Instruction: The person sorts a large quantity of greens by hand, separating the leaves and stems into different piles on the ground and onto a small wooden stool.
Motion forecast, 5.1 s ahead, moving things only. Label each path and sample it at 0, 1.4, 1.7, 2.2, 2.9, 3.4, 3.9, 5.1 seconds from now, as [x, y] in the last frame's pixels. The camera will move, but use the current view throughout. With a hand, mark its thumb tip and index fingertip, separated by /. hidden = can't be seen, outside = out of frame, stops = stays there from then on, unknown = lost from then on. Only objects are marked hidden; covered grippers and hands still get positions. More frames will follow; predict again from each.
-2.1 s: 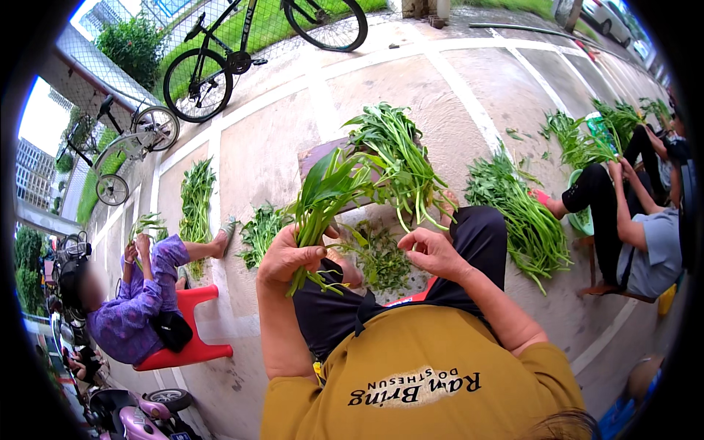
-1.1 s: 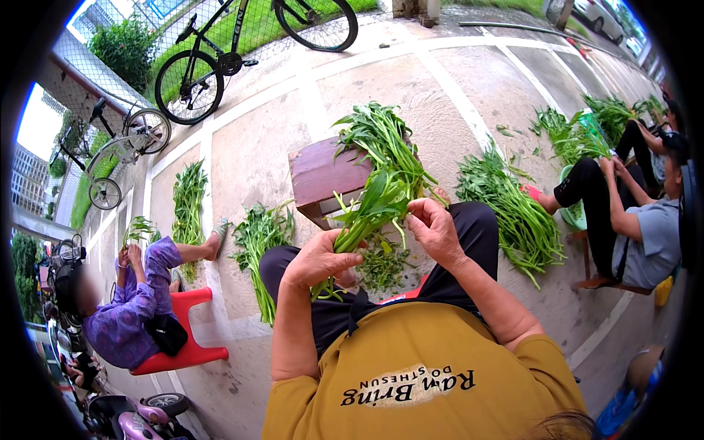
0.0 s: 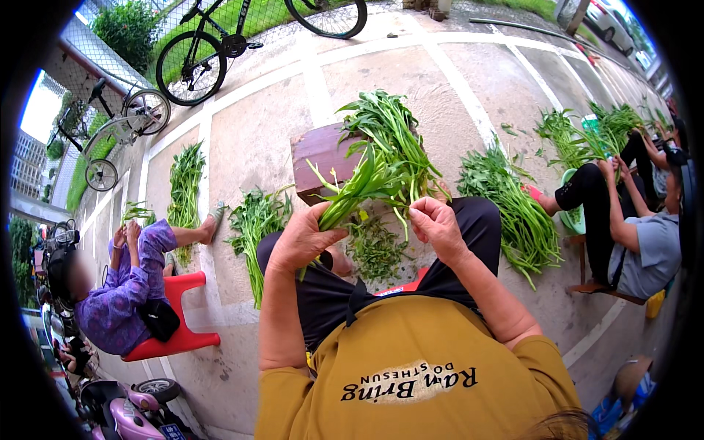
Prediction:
bunch of water spinach: [350, 198] [332, 217] [337, 222] [341, 230] [349, 181] [400, 184] [414, 184] [414, 185]
left hand: [345, 231]/[344, 216] [308, 246]/[306, 235] [311, 251]/[310, 239] [315, 259]/[315, 248] [373, 202]/[365, 192] [421, 208]/[415, 188] [379, 214]/[377, 203] [342, 207]/[343, 205]
right hand: [412, 210]/[410, 212] [404, 207]/[401, 190] [403, 208]/[399, 195] [403, 209]/[400, 194] [403, 230]/[400, 205] [409, 235]/[413, 193] [420, 220]/[417, 199] [422, 220]/[416, 205]

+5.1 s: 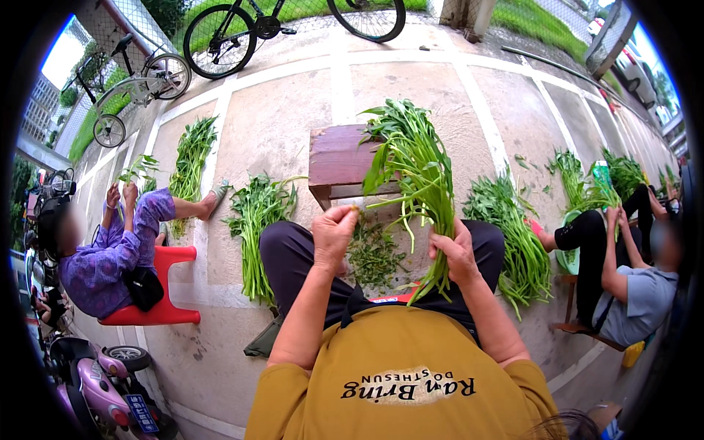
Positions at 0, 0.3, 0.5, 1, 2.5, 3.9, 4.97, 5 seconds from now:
bunch of water spinach: [433, 200] [436, 197] [431, 198] [430, 202] [424, 202] [416, 200] [425, 203] [428, 202]
left hand: [357, 209]/[359, 206] [375, 237]/[370, 236] [385, 199]/[384, 184] [379, 176]/[378, 169] [386, 198]/[389, 188] [392, 211]/[392, 200] [362, 192]/[362, 190] [361, 193]/[361, 191]
right hand: [435, 236]/[432, 220] [435, 236]/[433, 220] [431, 239]/[428, 222] [431, 242]/[427, 224] [424, 248]/[422, 226] [422, 245]/[421, 222] [428, 246]/[425, 229] [431, 245]/[428, 228]

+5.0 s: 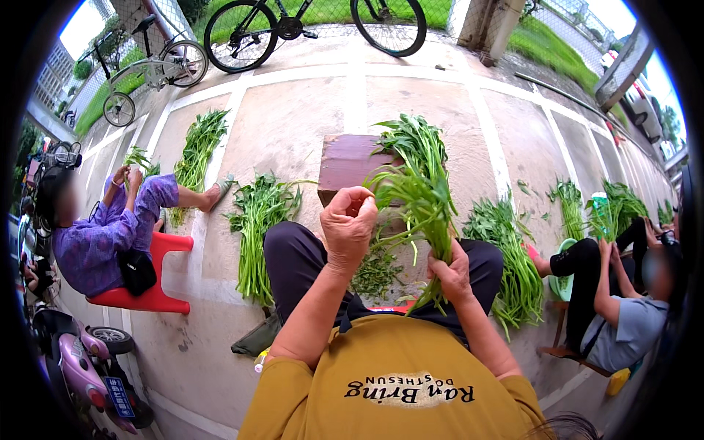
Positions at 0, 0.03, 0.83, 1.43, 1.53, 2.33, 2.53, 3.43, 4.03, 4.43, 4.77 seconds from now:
bunch of water spinach: [431, 218] [434, 217] [451, 215] [454, 214] [453, 215] [454, 215] [458, 217] [449, 217] [429, 203] [389, 189] [368, 184]
left hand: [375, 201]/[375, 199] [374, 202]/[374, 200] [388, 214]/[386, 203] [394, 205]/[391, 190] [396, 205]/[393, 189] [394, 198]/[393, 191] [372, 186]/[374, 180] [375, 244]/[363, 246] [439, 231]/[436, 226] [387, 208]/[394, 212] [361, 209]/[363, 214]
right hand: [431, 260]/[429, 243] [434, 258]/[432, 242] [451, 261]/[447, 242] [453, 257]/[448, 247] [453, 257]/[449, 251] [451, 257]/[445, 242] [454, 258]/[448, 244] [445, 251]/[443, 239] [413, 248]/[436, 212] [411, 258]/[414, 221] [436, 239]/[434, 220]

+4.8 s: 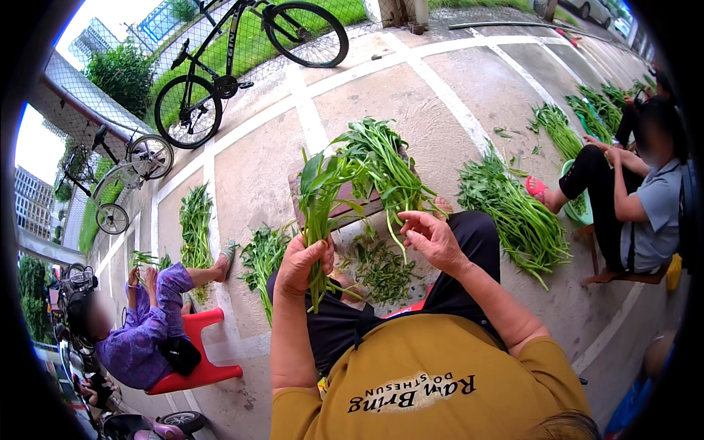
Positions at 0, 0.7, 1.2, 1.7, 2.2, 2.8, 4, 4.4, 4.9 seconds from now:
bunch of water spinach: [319, 214] [356, 217] [298, 215] [289, 214] [335, 222] [313, 227] [307, 264] [313, 263] [320, 266]
left hand: [320, 240]/[328, 241] [359, 254]/[356, 250] [305, 242]/[308, 241] [283, 252]/[302, 247] [332, 259]/[339, 255] [295, 265]/[293, 252] [284, 263]/[296, 254] [288, 259]/[302, 248] [291, 257]/[308, 247]
right hand: [408, 235]/[400, 217] [396, 228]/[393, 230] [413, 233]/[408, 240] [393, 260]/[381, 252] [379, 242]/[375, 232] [406, 242]/[401, 247] [396, 241]/[384, 230] [393, 251]/[379, 241] [393, 257]/[382, 251]

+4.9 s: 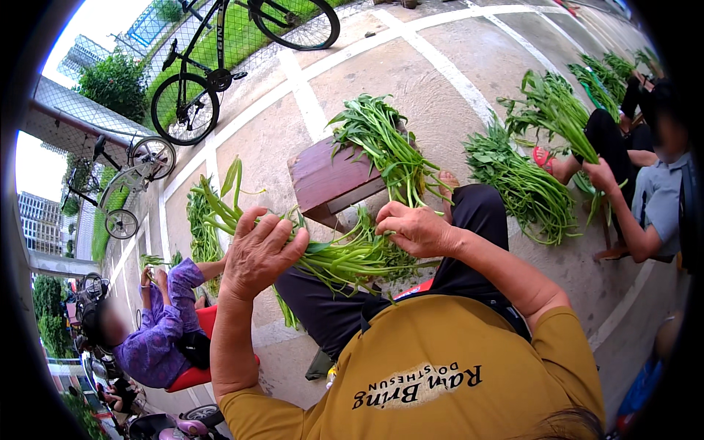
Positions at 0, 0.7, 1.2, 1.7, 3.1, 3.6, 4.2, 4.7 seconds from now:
bunch of water spinach: [317, 253] [302, 242] [307, 246] [306, 246] [299, 244] [303, 239] [309, 238] [315, 241]
left hand: [288, 246]/[303, 234] [272, 239]/[285, 227] [280, 240]/[291, 229] [279, 239]/[290, 227] [273, 240]/[282, 227] [278, 235]/[287, 220] [286, 234]/[296, 220] [291, 238]/[301, 225]
right hand: [395, 237]/[383, 232] [418, 236]/[412, 232] [392, 238]/[384, 228] [391, 241]/[388, 235] [393, 229]/[386, 219] [388, 241]/[382, 230] [387, 237]/[390, 234] [397, 225]/[398, 222]

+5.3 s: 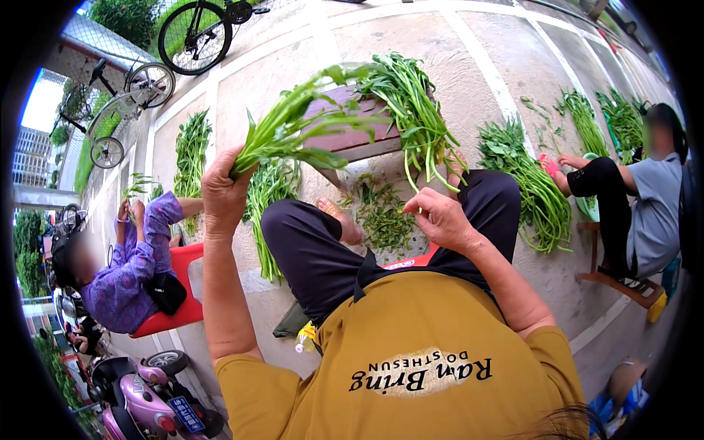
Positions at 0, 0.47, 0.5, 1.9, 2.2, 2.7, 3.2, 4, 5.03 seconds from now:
bunch of water spinach: [280, 130] [294, 158] [299, 161] [367, 173] [337, 174] [326, 187] [324, 185] [298, 173] [220, 204]
left hand: [252, 166]/[250, 149] [308, 180]/[318, 159] [310, 181]/[323, 161] [368, 216]/[369, 200] [336, 216]/[336, 205] [309, 248]/[313, 230] [310, 244]/[308, 232] [261, 212]/[263, 180] [226, 220]/[219, 211]
right hand: [418, 213]/[411, 209] [415, 212]/[406, 204] [415, 211]/[406, 204] [394, 211]/[382, 192] [424, 206]/[416, 197] [427, 181]/[423, 157] [427, 186]/[421, 180] [442, 180]/[432, 191] [402, 243]/[392, 238]

